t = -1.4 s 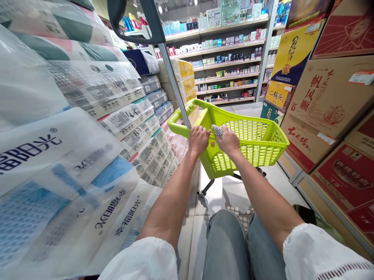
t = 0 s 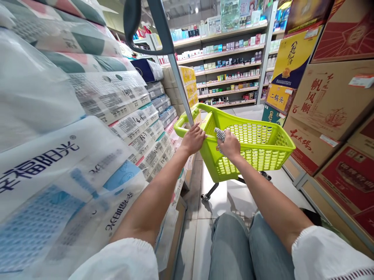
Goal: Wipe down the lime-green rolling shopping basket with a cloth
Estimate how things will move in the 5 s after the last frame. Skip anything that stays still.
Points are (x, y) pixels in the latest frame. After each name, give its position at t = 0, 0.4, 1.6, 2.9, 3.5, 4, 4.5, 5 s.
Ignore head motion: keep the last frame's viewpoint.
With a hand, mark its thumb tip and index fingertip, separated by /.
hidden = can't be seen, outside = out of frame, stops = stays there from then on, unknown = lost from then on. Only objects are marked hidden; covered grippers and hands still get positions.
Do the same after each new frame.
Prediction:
gray and white striped cloth: (220, 136) (209, 136) (221, 155) (221, 134) (221, 136) (231, 134) (226, 138) (236, 140)
left hand: (205, 136)/(205, 136) (203, 137)/(203, 138) (215, 139)/(217, 136) (218, 139)/(218, 139) (217, 139)/(217, 138) (220, 137)/(219, 138) (217, 138)/(217, 138) (216, 139)/(216, 139)
right hand: (219, 138)/(223, 134) (212, 141)/(214, 134) (218, 154)/(215, 154) (224, 141)/(224, 132) (224, 143)/(226, 135) (230, 140)/(235, 129) (226, 144)/(226, 132) (235, 145)/(234, 135)

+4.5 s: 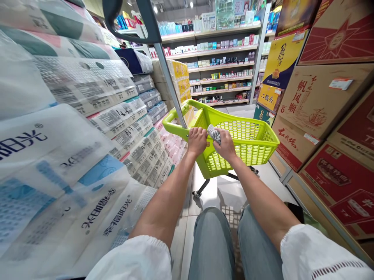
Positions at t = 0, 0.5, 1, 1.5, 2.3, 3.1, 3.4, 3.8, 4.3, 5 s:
lime-green rolling shopping basket: (223, 140) (223, 140) (221, 139) (221, 137) (219, 136) (216, 135) (215, 134) (216, 134) (214, 133) (211, 132)
gray and white striped cloth: (215, 135) (225, 137) (222, 137) (223, 134) (236, 137) (237, 137) (239, 138) (240, 139) (247, 138) (247, 139)
left hand: (207, 135)/(207, 135) (205, 135)/(206, 135) (205, 134)/(204, 135) (220, 136)/(220, 138) (221, 135)/(220, 139) (228, 138)/(229, 140) (236, 139)/(236, 141) (238, 139)/(238, 141) (237, 138)/(238, 141) (233, 137)/(231, 142)
right hand: (215, 141)/(215, 128) (224, 142)/(223, 132) (222, 142)/(221, 133) (223, 139)/(222, 131) (235, 140)/(235, 133) (237, 141)/(237, 134) (242, 142)/(241, 134) (243, 142)/(243, 134) (248, 142)/(247, 135) (247, 143)/(247, 136)

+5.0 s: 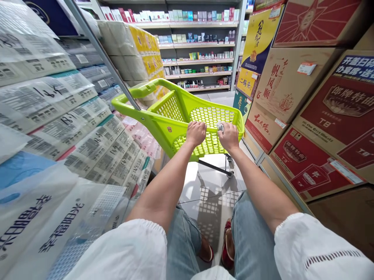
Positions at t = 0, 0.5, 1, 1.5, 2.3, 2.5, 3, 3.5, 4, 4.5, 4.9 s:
lime-green rolling shopping basket: (182, 121) (184, 121) (184, 122) (183, 121) (189, 119) (190, 119) (188, 119) (186, 119) (185, 119) (187, 117) (190, 118)
gray and white striped cloth: (221, 127) (234, 128) (229, 128) (232, 128) (227, 138) (220, 141) (210, 141) (212, 138) (215, 136) (210, 139) (200, 140)
left hand: (206, 126)/(205, 131) (221, 127)/(220, 131) (222, 127)/(220, 131) (222, 126)/(220, 132) (213, 128)/(212, 133) (213, 132)/(213, 136) (205, 135)/(206, 139) (202, 136)/(204, 139) (209, 139)/(209, 142) (206, 143)/(205, 146) (197, 144)/(198, 146)
right hand: (221, 131)/(221, 124) (234, 131)/(233, 125) (231, 131)/(229, 125) (232, 132)/(230, 125) (226, 137)/(224, 131) (220, 140)/(216, 133) (213, 144)/(208, 136) (213, 142)/(209, 135) (218, 138)/(214, 132) (211, 140)/(208, 134) (200, 146)/(197, 137)

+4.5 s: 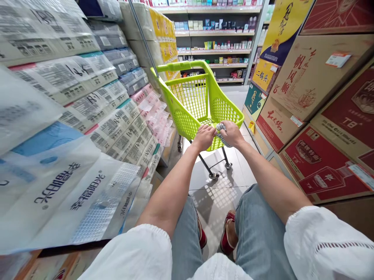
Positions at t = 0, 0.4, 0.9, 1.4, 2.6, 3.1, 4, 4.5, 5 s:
gray and white striped cloth: (221, 129) (210, 129) (217, 129) (223, 127) (227, 126) (221, 126) (207, 143) (208, 145) (208, 139)
left hand: (217, 132)/(215, 135) (208, 133)/(208, 136) (206, 131)/(206, 134) (208, 130)/(207, 134) (210, 130)/(210, 135) (205, 131)/(206, 132) (206, 130)/(204, 134) stops
right hand: (222, 130)/(219, 124) (211, 135)/(208, 126) (218, 133)/(216, 125) (222, 132)/(220, 124) (227, 131)/(224, 123) (222, 132)/(220, 124) (208, 145)/(205, 143) (207, 148)/(204, 146) (209, 145)/(205, 142)

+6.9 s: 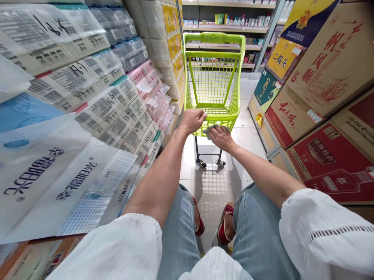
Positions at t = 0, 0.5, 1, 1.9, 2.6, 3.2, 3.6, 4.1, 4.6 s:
gray and white striped cloth: (211, 131) (216, 120) (215, 120) (215, 125) (220, 127) (223, 109) (219, 114) (229, 115) (213, 118)
left hand: (206, 114)/(203, 121) (212, 114)/(211, 120) (211, 114)/(210, 120) (211, 114)/(209, 120) (217, 114)/(216, 120) (220, 114)/(217, 120) (216, 115)/(215, 121) (219, 114)/(216, 122) (206, 117)/(203, 124)
right hand: (212, 135)/(209, 133) (218, 123)/(214, 119) (217, 123)/(213, 118) (217, 132)/(213, 129) (220, 133)/(218, 127) (226, 113)/(224, 109) (222, 116)/(220, 112) (226, 109)/(224, 109) (209, 120)/(211, 118)

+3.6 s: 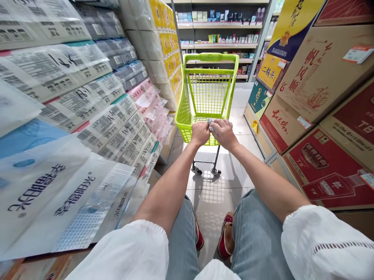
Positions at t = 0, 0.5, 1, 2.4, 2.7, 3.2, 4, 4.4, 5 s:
lime-green rolling shopping basket: (206, 100) (205, 100) (201, 104) (215, 105) (221, 105) (229, 106) stops
gray and white striped cloth: (212, 126) (221, 127) (206, 129) (203, 130) (204, 130) (199, 141) (199, 136) (199, 141) (207, 128)
left hand: (210, 126)/(209, 132) (212, 126)/(210, 133) (199, 129)/(197, 136) (198, 127)/(197, 134) (201, 127)/(197, 135) (199, 125)/(194, 133) (198, 125)/(192, 132) (197, 125)/(192, 132) (198, 124)/(196, 131)
right hand: (214, 127)/(213, 124) (218, 121)/(217, 120) (202, 132)/(205, 130) (204, 136)/(200, 127) (204, 136)/(203, 129) (202, 146)/(198, 143) (201, 140)/(196, 137) (203, 145)/(198, 143) (207, 135)/(205, 127)

